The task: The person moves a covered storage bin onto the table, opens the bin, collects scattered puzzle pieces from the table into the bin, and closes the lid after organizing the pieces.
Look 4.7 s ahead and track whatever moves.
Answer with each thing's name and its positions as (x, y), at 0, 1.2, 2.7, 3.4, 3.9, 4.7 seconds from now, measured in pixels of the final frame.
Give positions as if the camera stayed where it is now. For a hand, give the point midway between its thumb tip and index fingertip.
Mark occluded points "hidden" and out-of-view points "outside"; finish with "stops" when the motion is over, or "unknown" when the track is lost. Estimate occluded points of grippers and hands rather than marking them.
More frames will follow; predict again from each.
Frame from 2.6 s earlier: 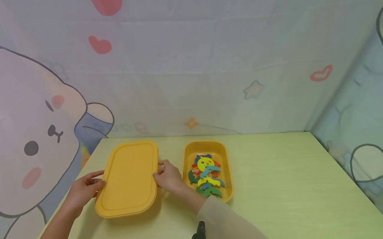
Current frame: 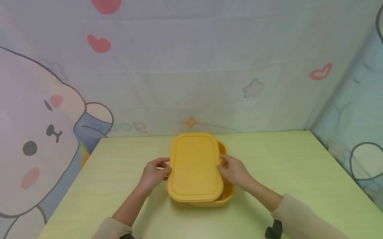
yellow plastic bin lid: (195, 167) (206, 168) stops
left hand: (171, 161) (181, 162) (182, 165) (185, 175) unknown
right hand: (216, 158) (225, 160) (225, 162) (223, 170) unknown

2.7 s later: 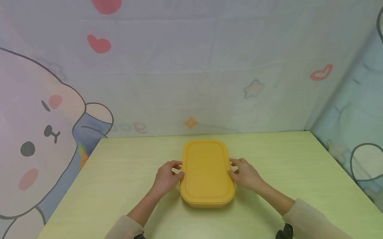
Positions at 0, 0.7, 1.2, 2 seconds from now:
left hand: (182, 165) (185, 176) unknown
right hand: (226, 163) (224, 171) unknown

